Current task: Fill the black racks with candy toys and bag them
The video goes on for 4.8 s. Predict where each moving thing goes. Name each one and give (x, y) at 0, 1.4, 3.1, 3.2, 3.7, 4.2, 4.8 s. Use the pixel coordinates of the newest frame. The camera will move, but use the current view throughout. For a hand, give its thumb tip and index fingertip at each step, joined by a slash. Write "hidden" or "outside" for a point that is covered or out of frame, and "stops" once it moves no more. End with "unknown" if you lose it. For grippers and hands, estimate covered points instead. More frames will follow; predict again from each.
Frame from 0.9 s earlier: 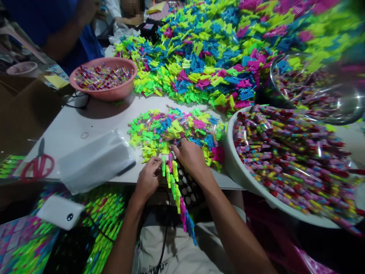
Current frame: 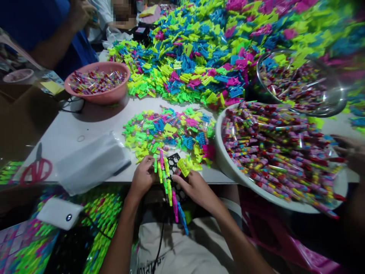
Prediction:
black rack with holes: (173, 181) (181, 186) (173, 175) (172, 173) (174, 179) (176, 178) (173, 176)
yellow candy toy: hidden hidden hidden hidden hidden (169, 152) (190, 188)
right hand: (174, 175)/(176, 180) (166, 153)/(165, 152) (175, 192)/(170, 186) (176, 194)/(169, 188) (175, 155)/(171, 152) (181, 154)/(180, 155) (184, 194)/(184, 198)

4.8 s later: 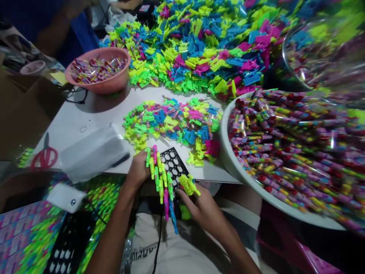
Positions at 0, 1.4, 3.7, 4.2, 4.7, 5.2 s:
black rack with holes: (171, 170) (174, 163) (175, 163) (175, 173) (172, 172) (170, 173)
pink candy toy: hidden hidden (185, 192) (178, 211) (178, 211) (181, 210)
yellow candy toy: hidden hidden (196, 158) (194, 157) (182, 147) (172, 153)
left hand: (157, 160)/(160, 157) (150, 157)/(156, 151) (152, 157)/(157, 153) (155, 158)/(159, 157) (159, 155)/(162, 155) (159, 157)/(161, 158)
right hand: (181, 191)/(180, 195) (212, 131)/(206, 129) (199, 174)/(197, 161) (200, 157)/(198, 154) (170, 152)/(170, 155) (172, 159)/(166, 158)

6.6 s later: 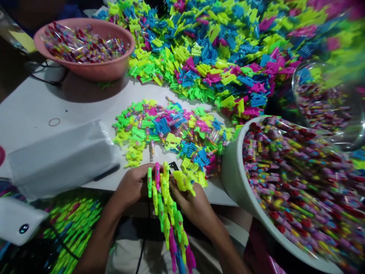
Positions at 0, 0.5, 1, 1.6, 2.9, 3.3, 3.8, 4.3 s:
black rack with holes: (170, 189) (169, 187) (173, 193) (167, 181) (171, 192) (172, 192) (170, 185) (174, 189)
pink candy toy: (190, 257) (192, 258) (187, 257) (187, 248) (178, 247) (177, 245) (178, 243) (180, 244)
yellow candy toy: (184, 181) (173, 182) hidden hidden hidden hidden hidden hidden
yellow candy toy: hidden hidden hidden hidden (200, 181) (211, 201) (174, 203) hidden
left hand: (159, 180)/(165, 170) (159, 178)/(166, 168) (158, 178)/(165, 169) (153, 173)/(160, 169) (154, 177)/(150, 182) (153, 178)/(151, 179) stops
right hand: (172, 183)/(169, 183) (177, 188)/(168, 189) (184, 135)/(174, 131) (178, 186)/(176, 186) unknown

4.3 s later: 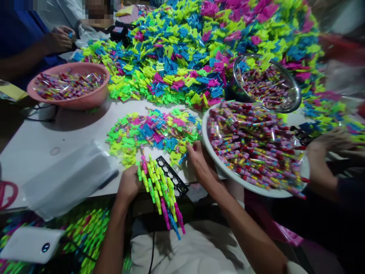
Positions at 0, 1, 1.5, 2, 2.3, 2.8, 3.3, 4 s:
pink candy toy: (180, 218) (179, 219) (178, 217) (178, 213) (176, 212) (177, 210) (177, 211) (181, 222)
blue candy toy: (184, 158) (184, 193) (176, 197) (176, 194) (174, 193) (174, 192) (173, 193) (180, 207)
yellow candy toy: hidden (175, 158) (175, 158) (182, 165) (200, 191) (189, 200) (183, 202) (187, 214)
right hand: (188, 153)/(184, 148) (179, 196)/(177, 199) (186, 153)/(175, 149) (194, 165)/(189, 161) (186, 193)/(184, 192) (184, 198)/(182, 202) (184, 201)/(179, 202) (177, 158)/(178, 161)

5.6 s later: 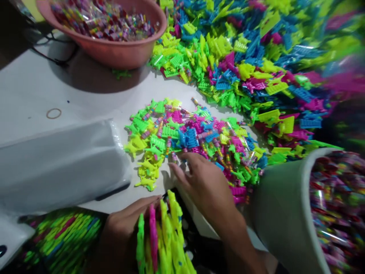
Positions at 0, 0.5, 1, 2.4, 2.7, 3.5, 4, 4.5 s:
black rack with holes: (182, 232) (180, 226) (182, 228) hidden (172, 231) (171, 233) (170, 235) (175, 228)
green candy toy: hidden (193, 175) (212, 211) hidden (187, 224) (187, 223) (186, 223) (183, 222)
blue candy toy: hidden hidden hidden (248, 204) (214, 227) (214, 233) (203, 246) (194, 253)
left hand: (159, 222)/(171, 207) (159, 210)/(170, 197) (163, 217)/(174, 202) unknown
right hand: (176, 164)/(180, 163) (201, 191)/(202, 196) (195, 209)/(190, 208) (213, 199)/(215, 198) (195, 226)/(189, 220) (194, 229)/(189, 226) (190, 235)/(183, 235) (228, 189)/(226, 178)

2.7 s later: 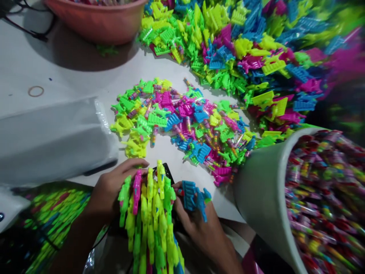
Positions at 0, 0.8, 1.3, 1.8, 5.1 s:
blue candy toy: (194, 199) (193, 204) (183, 214) (174, 219) hidden
pink candy toy: (221, 174) (221, 174) (221, 174) (221, 174) (202, 181)
right hand: (177, 198)/(172, 193) (176, 201)/(172, 198) (172, 205)/(166, 205) (212, 167)/(211, 158) (206, 187)/(210, 172)

